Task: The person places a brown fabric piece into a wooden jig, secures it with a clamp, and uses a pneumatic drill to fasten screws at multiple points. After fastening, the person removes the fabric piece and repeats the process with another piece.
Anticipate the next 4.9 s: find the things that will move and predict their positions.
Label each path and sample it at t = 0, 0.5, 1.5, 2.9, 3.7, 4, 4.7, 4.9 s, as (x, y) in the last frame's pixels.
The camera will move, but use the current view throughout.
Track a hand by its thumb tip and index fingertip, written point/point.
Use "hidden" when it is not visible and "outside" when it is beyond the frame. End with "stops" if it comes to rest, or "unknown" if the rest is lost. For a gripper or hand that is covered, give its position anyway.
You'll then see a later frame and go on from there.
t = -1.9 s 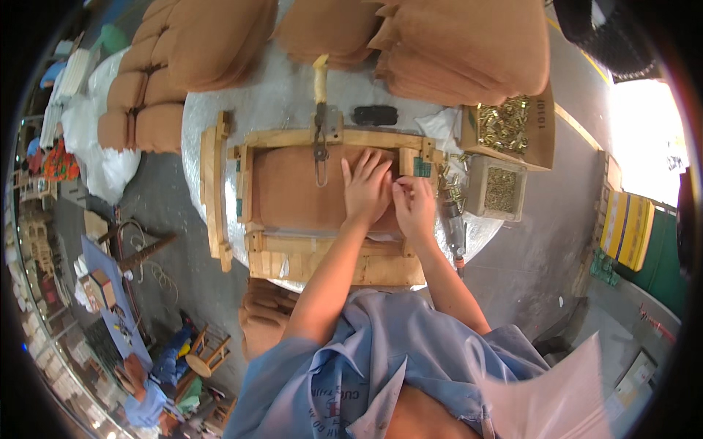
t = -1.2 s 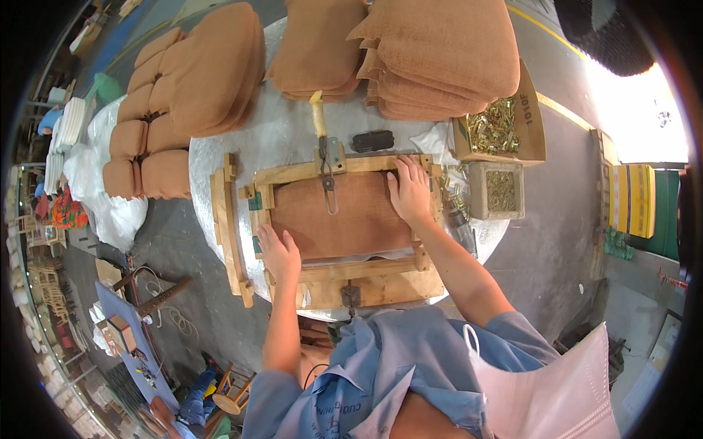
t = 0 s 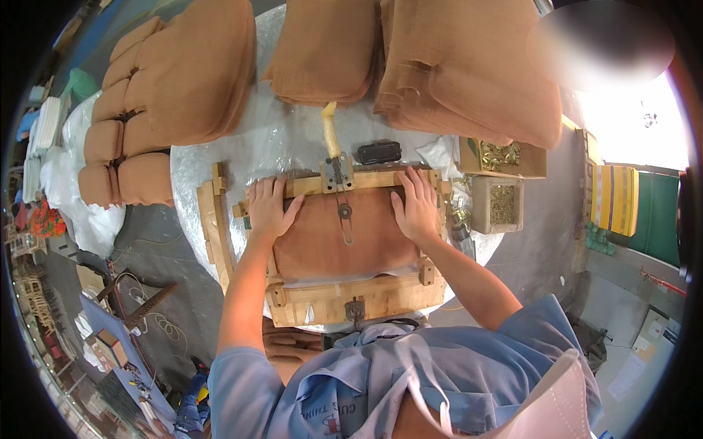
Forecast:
red-handled toggle clamp: (355, 311) (355, 311) (359, 293) (356, 289) (355, 307) stops
left hand: (300, 198)/(283, 178) (297, 193)/(284, 175) (334, 283)/(341, 264) (333, 283)/(336, 266) (343, 282)/(347, 245) stops
right hand: (395, 196)/(402, 173) (395, 193)/(402, 172) (351, 324)/(360, 316) (351, 320)/(354, 320) (355, 315)/(362, 319) (358, 307)/(361, 314) stops

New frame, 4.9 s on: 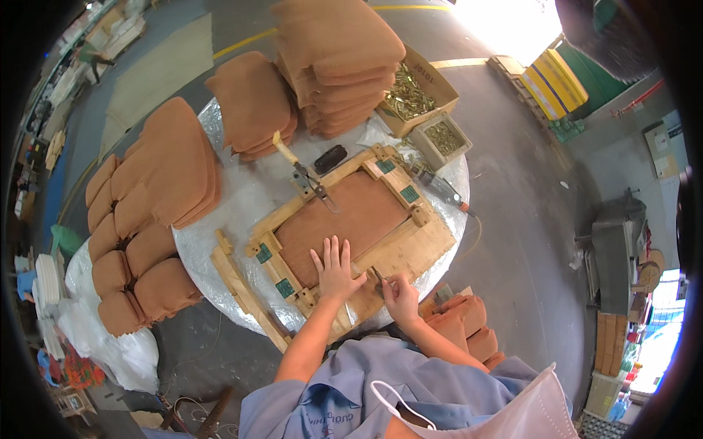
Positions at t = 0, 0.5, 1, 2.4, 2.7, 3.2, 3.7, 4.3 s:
right hand: (384, 282)/(391, 283) (392, 302)/(396, 302) (365, 265)/(368, 264) (345, 112)/(354, 108) (345, 98)/(351, 101) (336, 105)/(341, 108) (415, 290)/(420, 288) (411, 298)/(417, 294)

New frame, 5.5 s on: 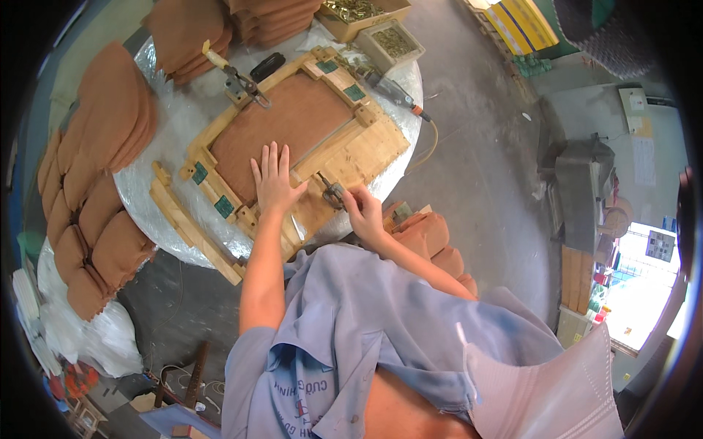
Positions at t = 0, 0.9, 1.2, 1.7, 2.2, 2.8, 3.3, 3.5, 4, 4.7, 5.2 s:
long wooden guide bar with holes: (191, 226) (191, 226) (191, 226) (191, 226) (191, 226) (191, 226) (178, 229) (169, 222) (288, 164) (264, 118) (264, 125)
yellow-handled toggle clamp: (242, 83) (242, 83) (242, 83) (242, 83) (242, 83) (242, 83) (242, 83) (242, 83) (242, 83) (242, 83) (227, 64)
left hand: (305, 182)/(286, 146) (216, 171)/(203, 180) (203, 181)/(208, 199) (204, 181)/(203, 199) (227, 133)/(215, 131) (207, 162)/(188, 162) (209, 259)/(193, 262) (204, 266)/(185, 273) (266, 202)/(250, 190) (256, 134)/(238, 131) (261, 133)/(243, 128)
right hand: (342, 192)/(345, 193) (343, 105)/(347, 108) (336, 73)/(346, 78) (337, 77)/(346, 74) (285, 79)/(289, 76) (332, 116)/(331, 100) (394, 147)/(394, 144) (380, 136)/(379, 133) (351, 157)/(348, 155) (317, 90)/(314, 92) (179, 54)/(191, 59)

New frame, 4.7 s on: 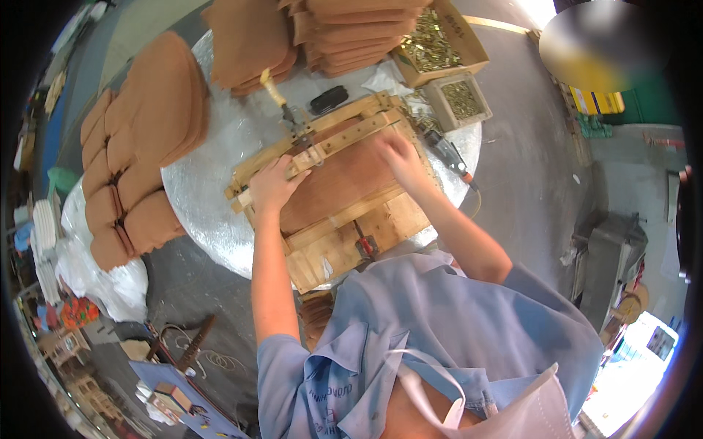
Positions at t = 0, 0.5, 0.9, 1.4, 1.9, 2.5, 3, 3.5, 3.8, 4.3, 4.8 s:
long wooden guide bar with holes: (319, 154) (315, 158) (312, 146) (311, 148) (305, 151) (310, 151) (314, 147) (313, 151) (305, 150) (317, 144) (317, 144)
yellow-handled toggle clamp: (291, 119) (288, 105) (275, 117) (305, 112) (311, 109) (310, 105) (319, 106) (330, 103) (307, 111) (296, 119) (296, 119)
left hand: (307, 172)/(290, 161) (313, 170)/(296, 159) (309, 161)/(294, 148) (312, 160)/(299, 149) (315, 161)/(301, 152) (315, 160)/(301, 152) (315, 159)/(301, 148) (316, 161)/(303, 148) (305, 160)/(291, 147) (242, 210)/(250, 216) (242, 218)/(248, 224)
right hand: (375, 144)/(373, 143) (238, 78)/(251, 83) (233, 71)/(254, 80) (240, 46)/(250, 53) (260, 55)/(268, 61) (267, 53)/(273, 57) (267, 73)/(277, 79) (279, 80)/(289, 84) (278, 75)/(286, 82) (417, 122)/(419, 129) (412, 125)/(414, 136)

